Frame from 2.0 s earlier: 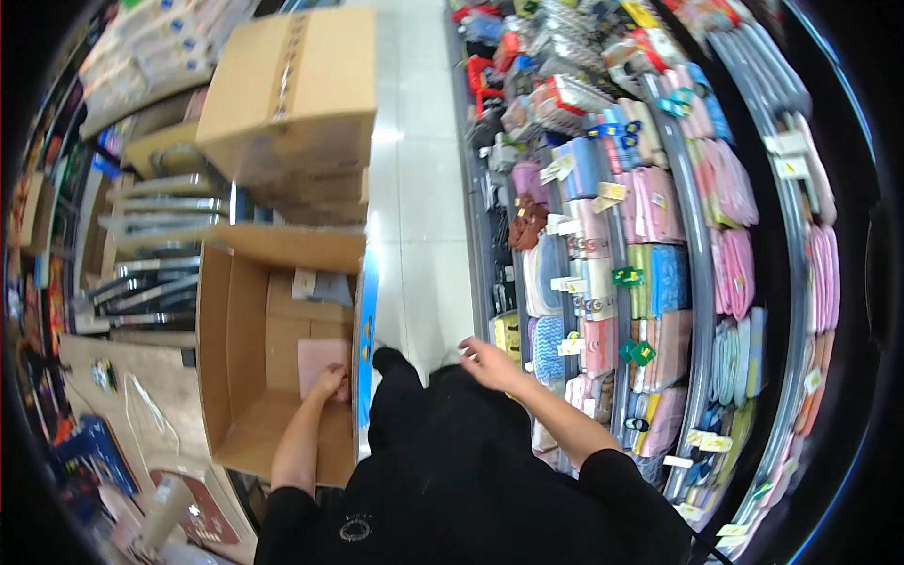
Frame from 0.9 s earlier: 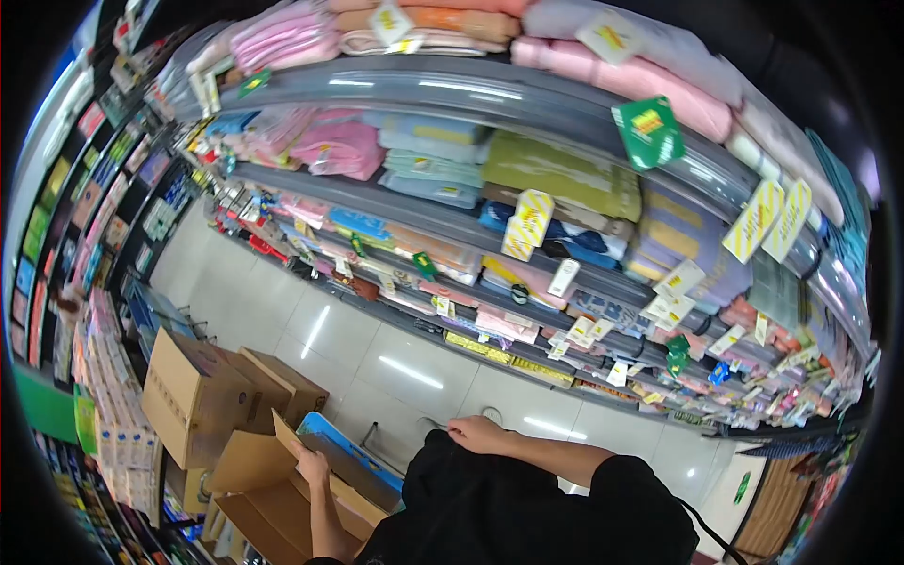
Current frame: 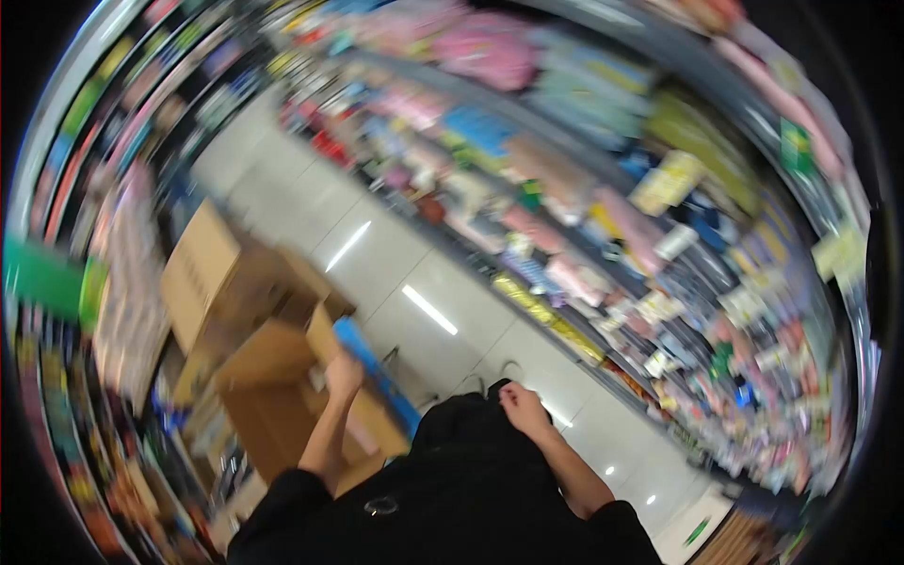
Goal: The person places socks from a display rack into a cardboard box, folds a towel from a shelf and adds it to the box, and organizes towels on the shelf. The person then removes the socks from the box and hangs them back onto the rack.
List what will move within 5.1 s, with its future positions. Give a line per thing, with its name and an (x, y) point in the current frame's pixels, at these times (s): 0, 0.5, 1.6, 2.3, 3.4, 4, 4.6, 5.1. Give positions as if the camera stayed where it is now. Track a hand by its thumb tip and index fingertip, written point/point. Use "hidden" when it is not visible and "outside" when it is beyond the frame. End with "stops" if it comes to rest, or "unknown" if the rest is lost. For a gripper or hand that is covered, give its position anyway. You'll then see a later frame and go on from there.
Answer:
left hand: (353, 362)/(349, 366) (318, 377)/(309, 362) (488, 329)/(468, 303) (430, 434)/(400, 420) (354, 334)/(328, 349) (299, 253)/(273, 267) (267, 239)/(258, 254) (247, 208)/(236, 219)
right hand: (503, 391)/(504, 389) (488, 403)/(489, 401) (640, 430)/(637, 430) (604, 424)/(602, 422) (417, 359)/(419, 355) (353, 245)/(357, 245) (309, 201)/(315, 201) (271, 171)/(277, 171)

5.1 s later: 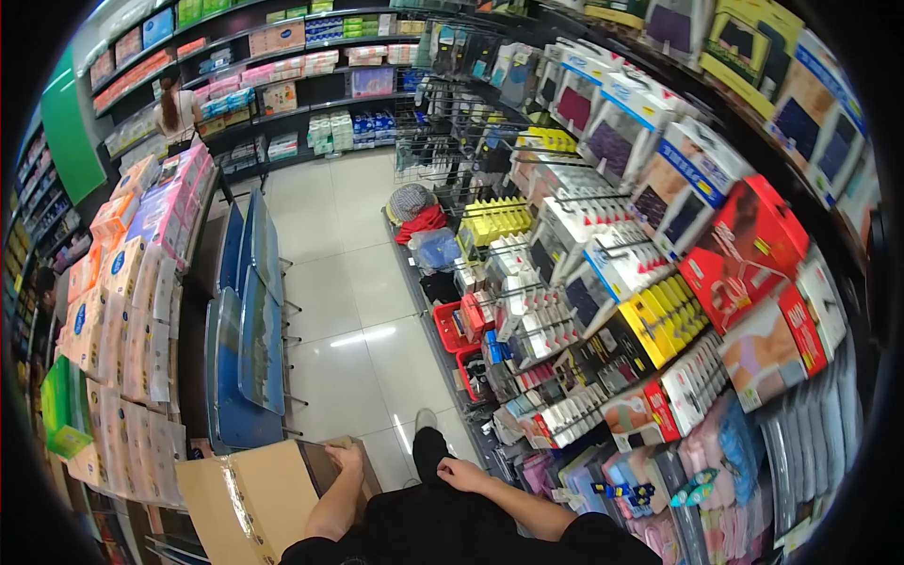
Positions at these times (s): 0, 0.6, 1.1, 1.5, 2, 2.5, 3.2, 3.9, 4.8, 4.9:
grey-blue socks with white label: hidden hidden hidden hidden (422, 92) (422, 92) (422, 92) (416, 89) (347, 140) (340, 147)
left hand: (354, 449)/(327, 446) (324, 341)/(321, 343) (319, 303)/(316, 307) (308, 238)/(307, 240) (328, 190)/(328, 192) (347, 159)/(345, 166) (346, 143)/(346, 147) (344, 153)/(342, 156) (352, 127)/(354, 128) (348, 134)/(350, 135)
right hand: (438, 473)/(441, 469) (385, 332)/(387, 334) (376, 267)/(378, 272) (364, 196)/(366, 200) (386, 131)/(385, 132) (405, 94)/(411, 93) (421, 80)/(427, 78) (416, 82)/(415, 85) (347, 134)/(347, 139) (340, 140)/(339, 145)

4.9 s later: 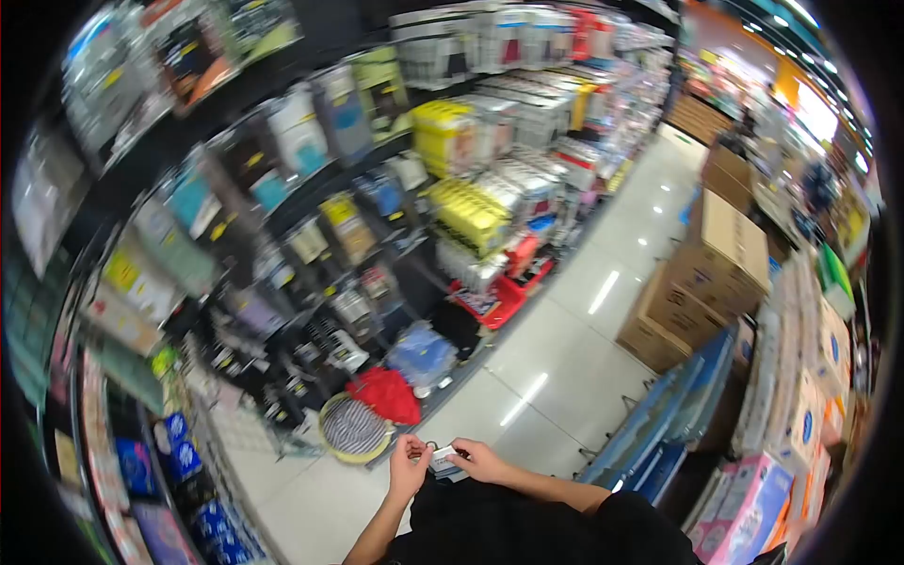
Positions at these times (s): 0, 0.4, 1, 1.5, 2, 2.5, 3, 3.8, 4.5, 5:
grey-blue socks with white label: (445, 462) (530, 414) (614, 289) (641, 225) (662, 193) (681, 159) (739, 154) (706, 213) hidden hidden
left hand: (429, 446)/(425, 445) (534, 398)/(533, 402) (624, 266)/(620, 277) (647, 209)/(646, 215) (664, 178)/(665, 182) (680, 143)/(681, 145) (674, 140)/(674, 142) (684, 136)/(685, 137) (684, 132)/(683, 134) (673, 114)/(675, 117)
right hand: (448, 457)/(455, 453) (541, 410)/(543, 407) (621, 283)/(621, 281) (650, 217)/(648, 216) (671, 185)/(670, 185) (686, 157)/(688, 156) (741, 149)/(742, 151) (718, 212)/(719, 214) (723, 161)/(722, 162) (679, 110)/(680, 110)

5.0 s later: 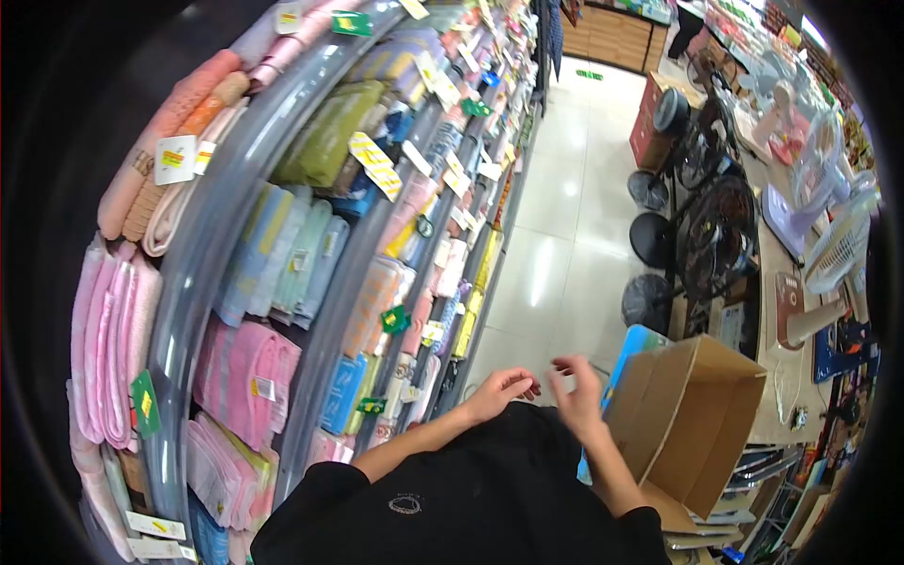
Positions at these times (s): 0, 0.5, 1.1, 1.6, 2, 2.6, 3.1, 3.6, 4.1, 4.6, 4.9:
left hand: (529, 381)/(537, 386) (455, 337)/(469, 337) (445, 270)/(447, 257) (422, 316)/(430, 300) (399, 343)/(407, 328) (408, 336)/(417, 324) (417, 342)/(422, 329) (386, 323)/(411, 288) (432, 299)/(468, 281) (494, 264)/(514, 256) (516, 259)/(539, 258)
right hand: (553, 371)/(558, 363) (458, 339)/(456, 330) (459, 281)/(445, 263) (293, 21)/outside (303, 4)/outside (324, 11)/(329, 6) (310, 34)/(314, 12) (420, 364)/(391, 338) (464, 286)/(454, 273) (505, 262)/(487, 251) (518, 263)/(494, 270)

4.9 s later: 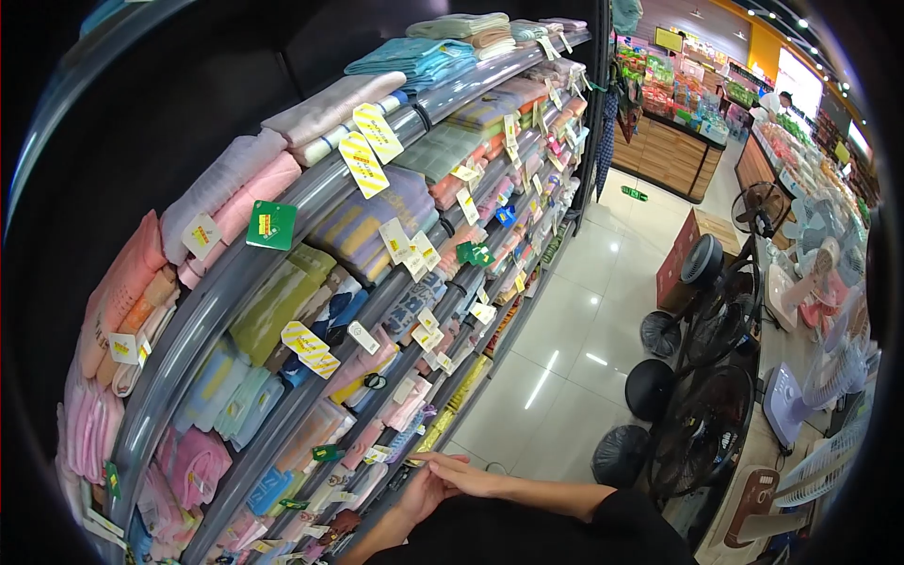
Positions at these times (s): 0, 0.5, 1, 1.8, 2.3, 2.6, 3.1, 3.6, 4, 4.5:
lavender towel: (219, 188) (219, 188) (219, 188) (219, 188) (219, 188) (201, 199) (200, 130) (80, 283) (130, 180) (187, 199)
left hand: (431, 459)/(463, 457) (416, 480)/(439, 475) (371, 526)/(384, 523) (332, 559)/(351, 551) (330, 533)/(342, 523) (351, 512)/(365, 503) (354, 517)/(368, 507) (339, 529)/(353, 520) (341, 545)/(355, 536) (351, 528)/(369, 520)
right hand: (431, 465)/(412, 458) (415, 481)/(402, 488) (363, 540)/(361, 538) outside (254, 401)/(230, 382) (212, 207)/(187, 192) (195, 114)/(195, 96) (92, 286)/(83, 266) (116, 154)/(139, 144) (214, 186)/(198, 169)

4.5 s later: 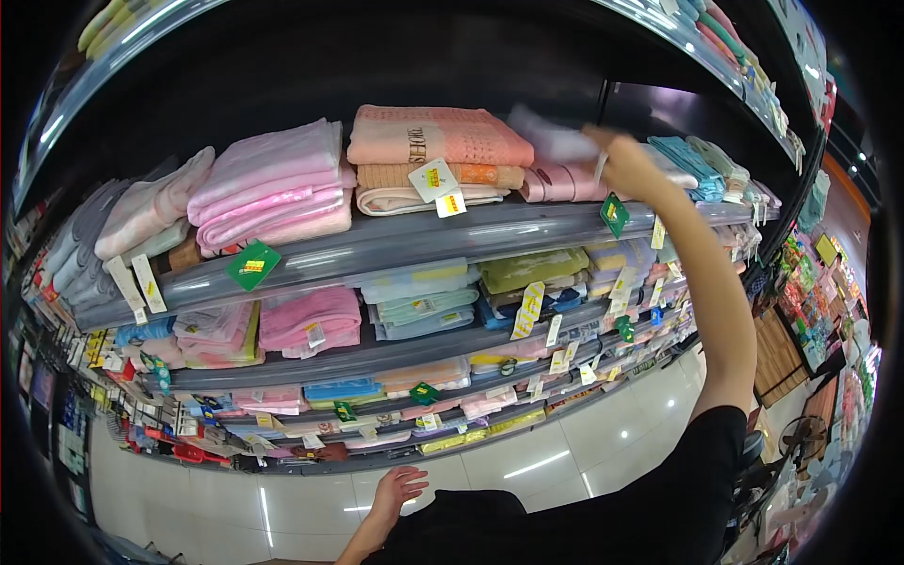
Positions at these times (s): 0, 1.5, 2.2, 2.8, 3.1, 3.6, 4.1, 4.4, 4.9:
lavender towel: (554, 138) (453, 113) stops
pink towel with red diamond pattern: (297, 229) (297, 229) (288, 227) (166, 209) (131, 292) (432, 156) (661, 167) (624, 123) (623, 158)
stack of pink and white towels: (268, 184) (246, 191) (273, 143) (275, 177) (276, 198) (272, 200) stops
left hand: (396, 467)/(415, 470) (185, 309)/(186, 294) (238, 248)/(263, 205) (141, 183)/(148, 146) (60, 235)/(74, 197) (293, 180)/(316, 41) (665, 193)/(691, 174) (615, 133)/(636, 117) (604, 192)/(611, 167)
right hand: (588, 155)/(581, 131) (265, 220)/(230, 172) (275, 161)/(279, 113) (215, 178)/(210, 142) (243, 234)/(249, 194) (417, 313)/(412, 250) (616, 213)/(611, 172) (570, 161)/(554, 136) (663, 216)/(660, 196)

